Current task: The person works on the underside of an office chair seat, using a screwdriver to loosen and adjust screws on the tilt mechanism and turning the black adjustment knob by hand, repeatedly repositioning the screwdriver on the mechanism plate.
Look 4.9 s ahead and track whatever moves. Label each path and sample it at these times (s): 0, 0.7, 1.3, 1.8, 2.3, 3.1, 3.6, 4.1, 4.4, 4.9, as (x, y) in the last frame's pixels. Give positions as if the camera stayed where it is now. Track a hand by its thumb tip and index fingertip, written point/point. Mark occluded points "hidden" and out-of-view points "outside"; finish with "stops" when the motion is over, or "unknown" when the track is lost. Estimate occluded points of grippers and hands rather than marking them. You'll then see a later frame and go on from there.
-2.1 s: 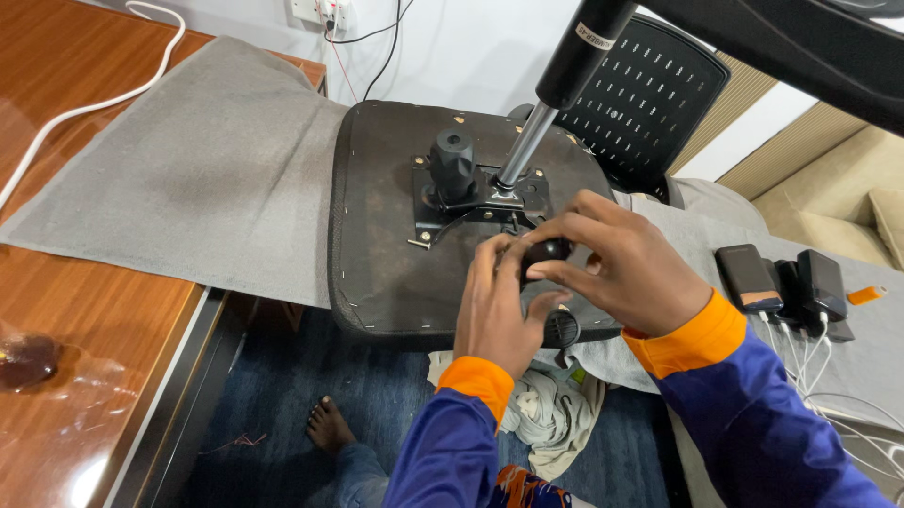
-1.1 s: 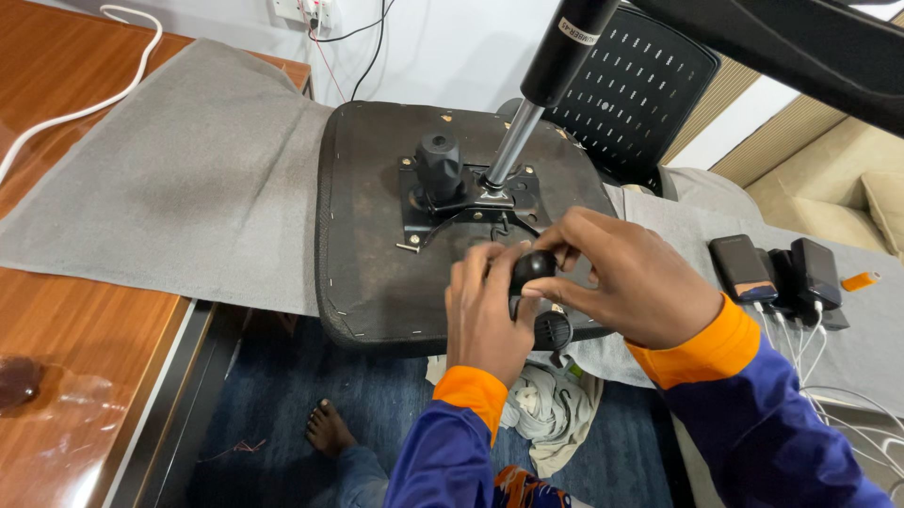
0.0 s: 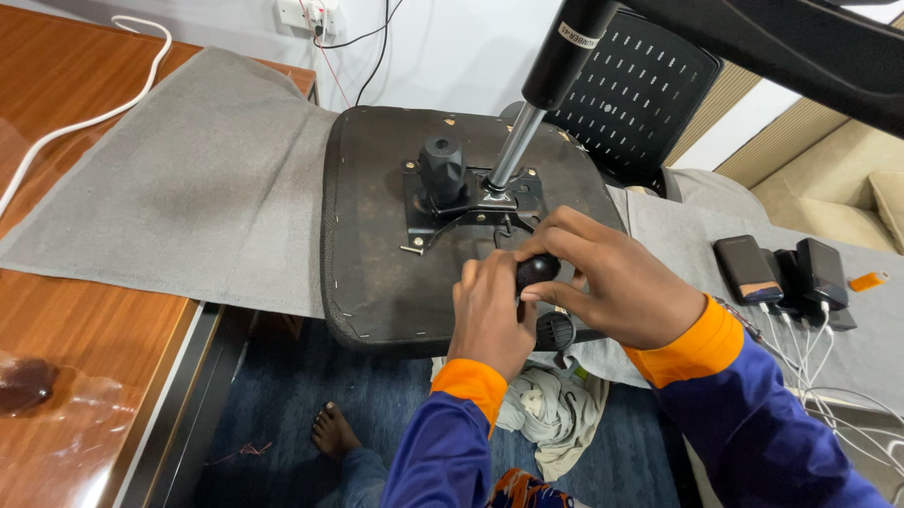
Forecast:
left hand: (531, 300)/(519, 260) (532, 300)/(513, 258) (545, 283)/(515, 253) (545, 282)/(516, 237) (544, 283)/(518, 235) (558, 287)/(518, 233) (546, 296)/(520, 247) (533, 287)/(520, 246) (539, 291)/(517, 255) (528, 284)/(514, 236)
right hand: (528, 300)/(518, 256) (527, 289)/(523, 248) (532, 285)/(525, 238) (527, 287)/(505, 239) (532, 270)/(513, 232) (538, 268)/(520, 232) (535, 284)/(525, 247) (539, 286)/(519, 246) (541, 282)/(527, 248) (532, 290)/(508, 249)

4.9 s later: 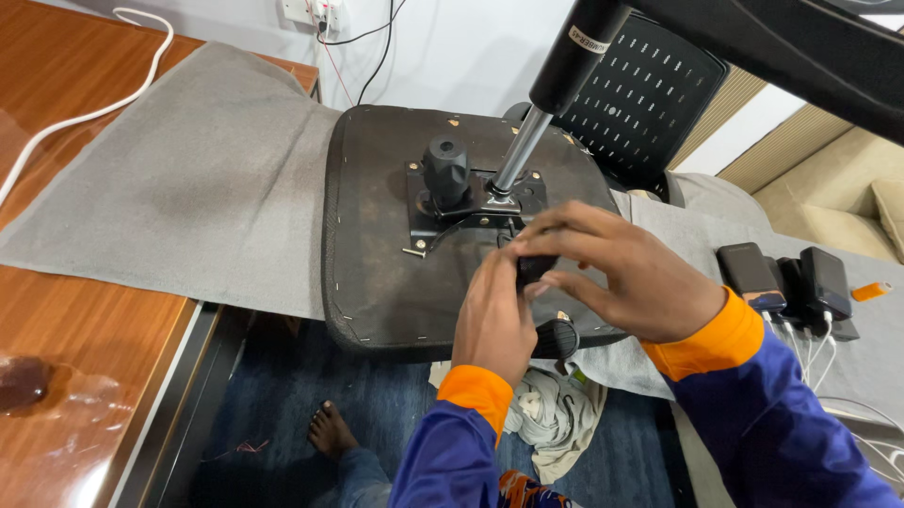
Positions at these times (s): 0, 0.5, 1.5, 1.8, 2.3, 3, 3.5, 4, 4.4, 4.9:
black-handled screwdriver: (533, 270) (533, 270) (537, 264) (540, 270) (546, 273) (528, 280) (522, 292) (543, 292) (530, 293) (522, 286)
left hand: (534, 286)/(521, 238) (542, 291)/(521, 244) (542, 295)/(523, 255) (551, 294)/(526, 242) (545, 298)/(530, 262) (477, 320)/(478, 312) (480, 323)/(483, 314) (490, 331)/(486, 313) (482, 321)/(484, 314) (482, 319)/(482, 312)
right hand: (540, 292)/(518, 251) (541, 282)/(520, 253) (539, 292)/(534, 255) (544, 285)/(527, 248) (543, 302)/(541, 258) (526, 279)/(529, 230) (528, 284)/(547, 255) (552, 262)/(577, 271) (553, 312)/(530, 272) (557, 296)/(534, 267)

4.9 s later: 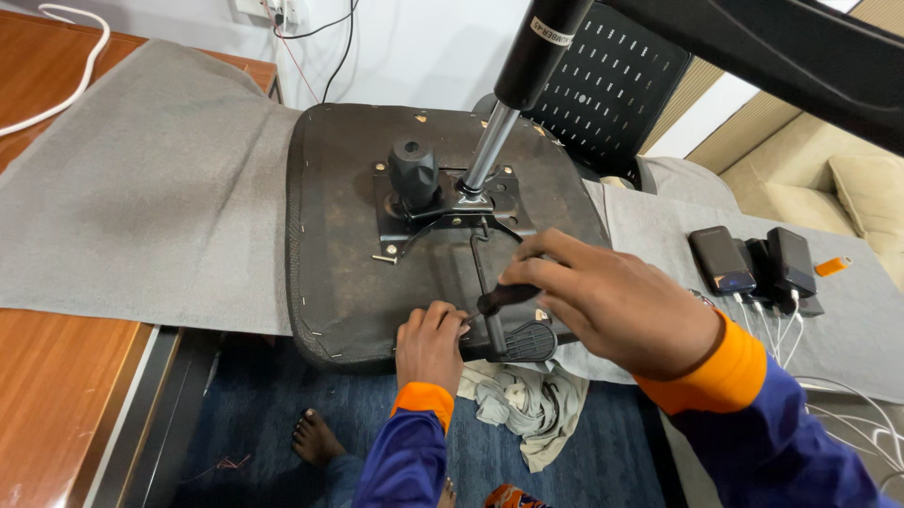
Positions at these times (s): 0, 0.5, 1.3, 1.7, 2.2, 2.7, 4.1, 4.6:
black-handled screwdriver: (499, 298) (502, 294) (500, 289) (496, 295) (512, 288) (515, 285) (484, 283) (509, 281)
right hand: (535, 307)/(510, 276) (506, 314)/(481, 263) (526, 299)/(503, 269) (491, 278)/(516, 268) (504, 250)/(517, 256) (516, 306)/(503, 297) (511, 297)/(478, 262) (508, 272)/(543, 248)

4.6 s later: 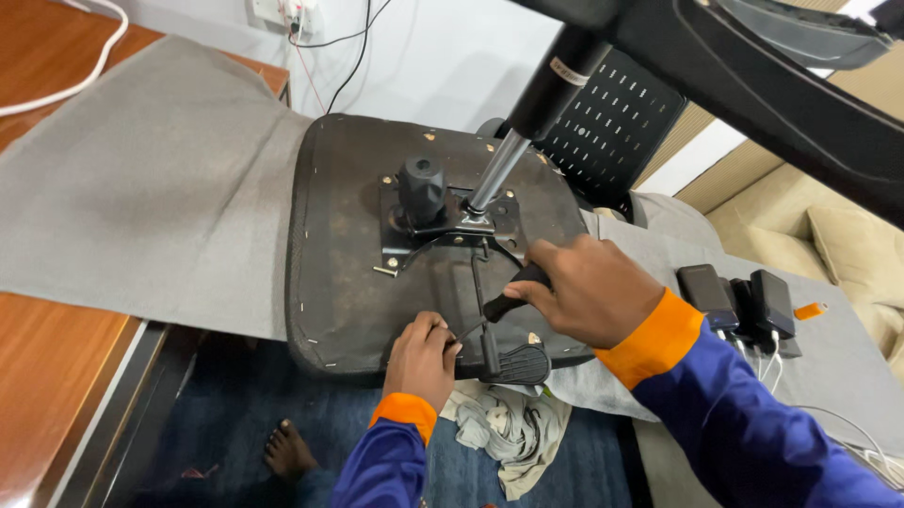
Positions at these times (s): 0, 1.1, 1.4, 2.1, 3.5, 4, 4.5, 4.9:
black-handled screwdriver: (506, 301) (484, 306) (488, 304) (501, 295) (523, 288) (496, 295) (469, 301) (500, 294)
right hand: (505, 292)/(540, 271) (501, 287)/(493, 249) (502, 293)/(505, 249) (511, 285)/(511, 252) (530, 289)/(538, 260) (508, 274)/(507, 253) (484, 283)/(477, 250) (505, 264)/(543, 270)

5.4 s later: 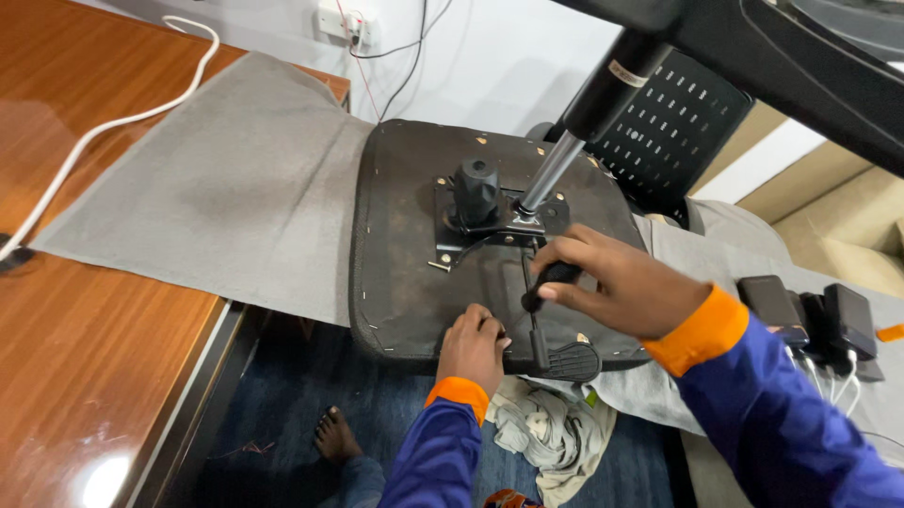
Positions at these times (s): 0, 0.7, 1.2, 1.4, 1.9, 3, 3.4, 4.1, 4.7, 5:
black-handled screwdriver: (541, 291) (546, 300) (540, 302) (540, 303) (537, 297) (561, 290) (567, 286) (565, 286) (552, 300) (557, 297)
left hand: (506, 340)/(499, 334) (505, 336)/(498, 332) (502, 336)/(501, 331) (505, 333)/(500, 330) (533, 320)/(527, 272) (560, 305)/(547, 277) (565, 299)/(556, 269) (562, 326)/(558, 279) (563, 314)/(549, 290) (557, 308)/(549, 297)
right hand: (540, 297)/(533, 273) (571, 291)/(563, 255) (557, 299)/(563, 258) (562, 291)/(572, 251) (556, 291)/(559, 255) (568, 293)/(575, 265) (569, 290)/(576, 260) (573, 286)/(578, 256) (564, 291)/(572, 266) (574, 295)/(579, 260)

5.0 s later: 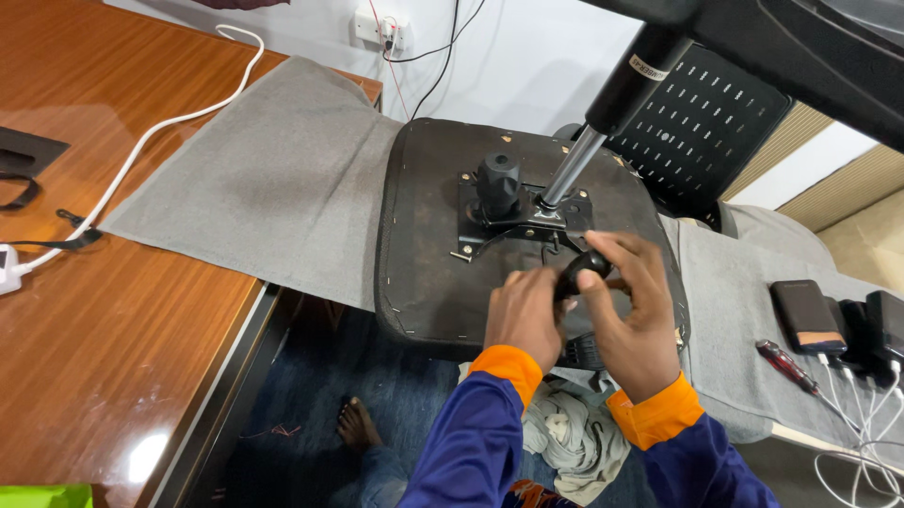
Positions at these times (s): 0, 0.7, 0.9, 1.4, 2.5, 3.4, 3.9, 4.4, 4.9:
black-handled screwdriver: (569, 281) (566, 289) (568, 287) (562, 287) (640, 294) (608, 305) (601, 306) stops
left hand: (570, 293)/(563, 283) (508, 333)/(518, 317) (514, 330)/(519, 319) (515, 329)/(522, 317) (513, 332)/(521, 319) (529, 329)/(509, 315) (526, 328)/(522, 316) (524, 323)/(519, 315) (524, 322)/(510, 309)
right hand: (585, 277)/(590, 243) (584, 279)/(589, 248) (603, 274)/(598, 239) (575, 277)/(586, 242) (714, 242)/(718, 222) (583, 296)/(583, 280) stops

